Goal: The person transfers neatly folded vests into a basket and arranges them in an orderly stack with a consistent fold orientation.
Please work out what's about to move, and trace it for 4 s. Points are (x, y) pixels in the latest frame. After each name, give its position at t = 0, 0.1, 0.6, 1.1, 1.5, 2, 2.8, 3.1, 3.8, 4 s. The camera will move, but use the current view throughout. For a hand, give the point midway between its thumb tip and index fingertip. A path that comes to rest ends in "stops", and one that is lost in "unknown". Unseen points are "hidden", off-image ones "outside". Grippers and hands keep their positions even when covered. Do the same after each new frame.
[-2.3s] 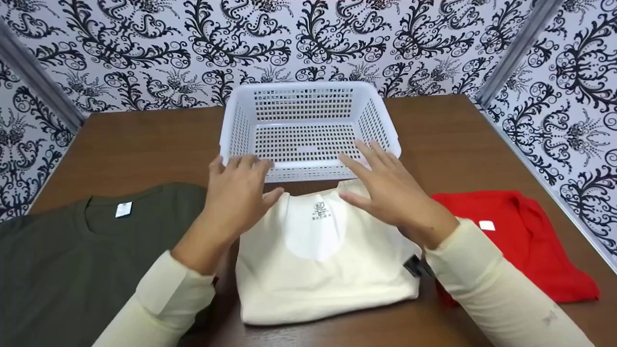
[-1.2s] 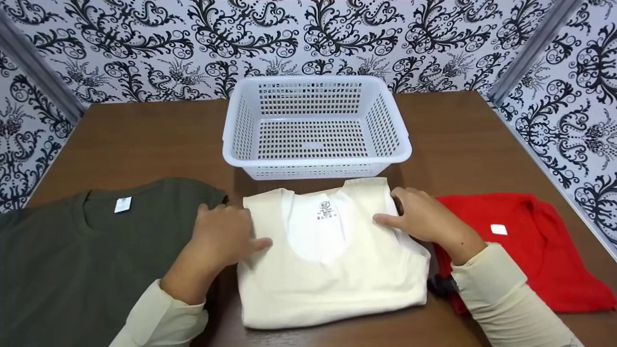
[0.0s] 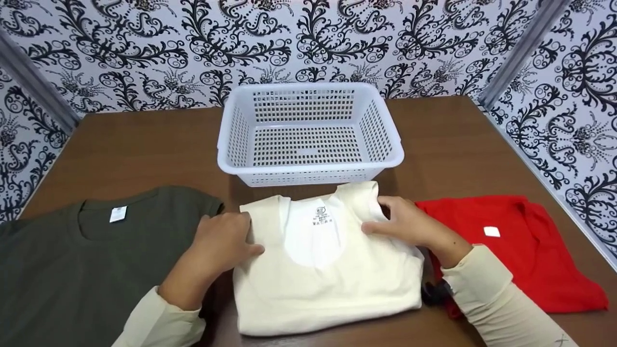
cream folded vest: (328, 263) (328, 263) (328, 261) (329, 261) (329, 262) (325, 267) (324, 265) (325, 262) (327, 241) (325, 236)
left hand: (255, 246) (256, 245) (257, 243) (267, 224) (275, 237) (275, 248) (274, 237) (276, 231) (270, 219) (266, 216)
right hand: (368, 225) (365, 224) (363, 221) (363, 227) (367, 240) (361, 254) (359, 242) (364, 240) (373, 221) (375, 219)

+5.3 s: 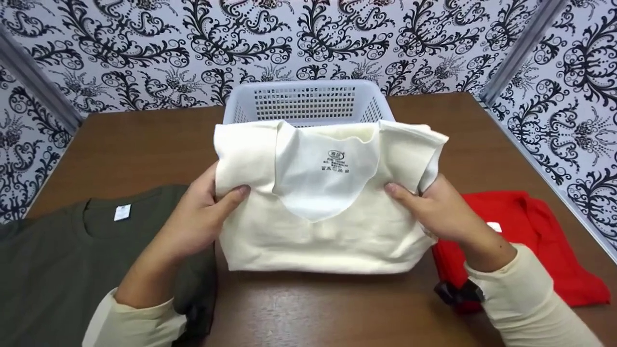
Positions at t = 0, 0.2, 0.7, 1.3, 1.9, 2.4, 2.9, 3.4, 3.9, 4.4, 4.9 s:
cream folded vest: (325, 200) (321, 181) (317, 144) (316, 116) (317, 120) (314, 129) (311, 142) (311, 145) stops
white perforated plastic basket: (308, 108) (308, 108) (308, 108) (308, 108) (308, 108) (308, 108) (310, 136) stops
left hand: (252, 178) (247, 160) (244, 115) (251, 90) (264, 97) (266, 113) (267, 129) (269, 133) (262, 133) (259, 120) (285, 148)
right hand: (387, 182) (386, 160) (377, 124) (370, 99) (360, 104) (353, 118) (350, 135) (347, 131) (349, 133) (354, 112) (331, 147)

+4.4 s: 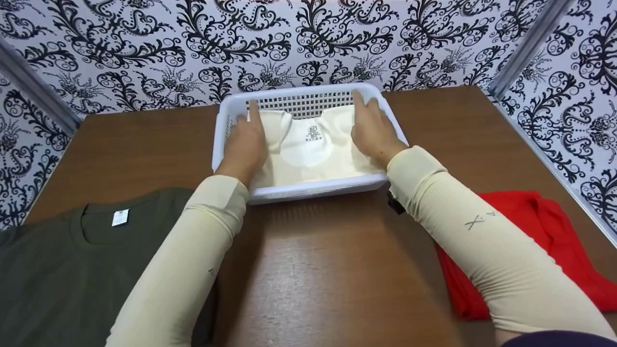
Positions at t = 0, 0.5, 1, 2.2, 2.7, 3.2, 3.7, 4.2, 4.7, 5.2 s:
cream folded vest: (310, 148) (309, 149) (309, 149) hidden (315, 171) stops
white perforated plastic basket: (308, 145) (308, 144) (307, 144) hidden (313, 164) (313, 165) stops
left hand: (257, 121) (285, 149) (280, 157) unknown
right hand: (357, 111) (333, 148) (335, 158) unknown

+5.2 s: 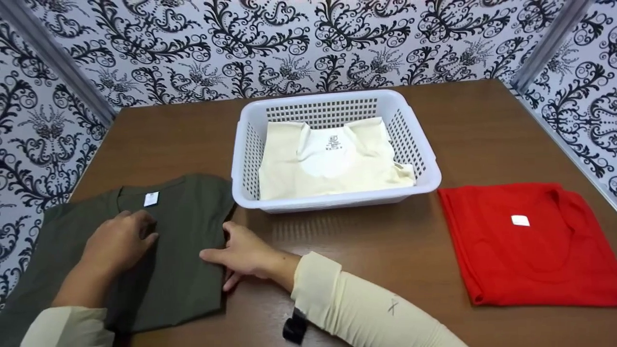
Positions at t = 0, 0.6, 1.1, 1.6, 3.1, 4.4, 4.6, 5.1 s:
dark green folded shirt: (133, 255) (141, 256) (160, 262) (168, 261) (168, 258) (172, 258) (206, 248) (284, 231)
left hand: (155, 232) (148, 228) (108, 234) (89, 242) unknown
right hand: (210, 243) (224, 244) (238, 257) (239, 273) (216, 245) (246, 265) (284, 244) (362, 225)

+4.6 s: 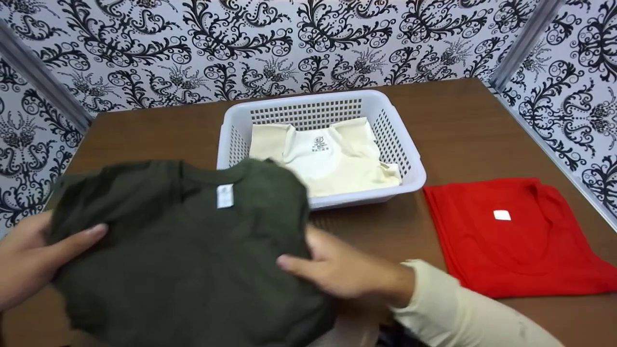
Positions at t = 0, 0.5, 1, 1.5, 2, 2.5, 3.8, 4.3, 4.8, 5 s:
dark green folded shirt: (191, 258) (270, 239) (297, 239) (298, 238) (309, 217) (316, 163) (316, 139) (318, 146) stops
left hand: (104, 230) (188, 203) (218, 199) (222, 191) (219, 177) (216, 126) (236, 97) (240, 111) stops
right hand: (273, 249) (350, 227) (374, 224) (368, 209) (394, 187) (414, 118) (380, 82) (378, 99) (381, 103) (382, 103)

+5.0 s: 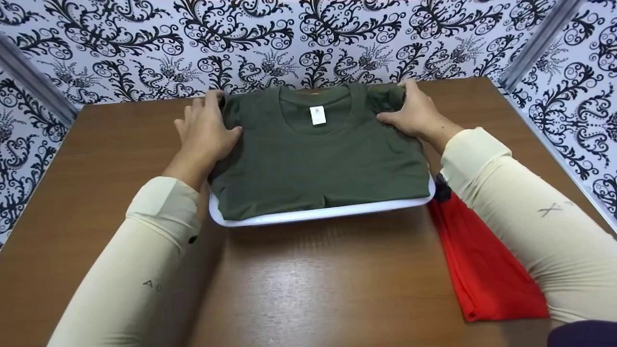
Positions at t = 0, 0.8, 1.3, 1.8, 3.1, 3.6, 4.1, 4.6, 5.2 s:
left hand: (232, 111) (272, 116) (301, 189) (302, 191) (357, 226) (398, 288) (405, 283) (421, 268) (441, 265)
right hand: (389, 105) (370, 102) (347, 165) (345, 173) (482, 183) (473, 243) (473, 245) (537, 221) (548, 218)

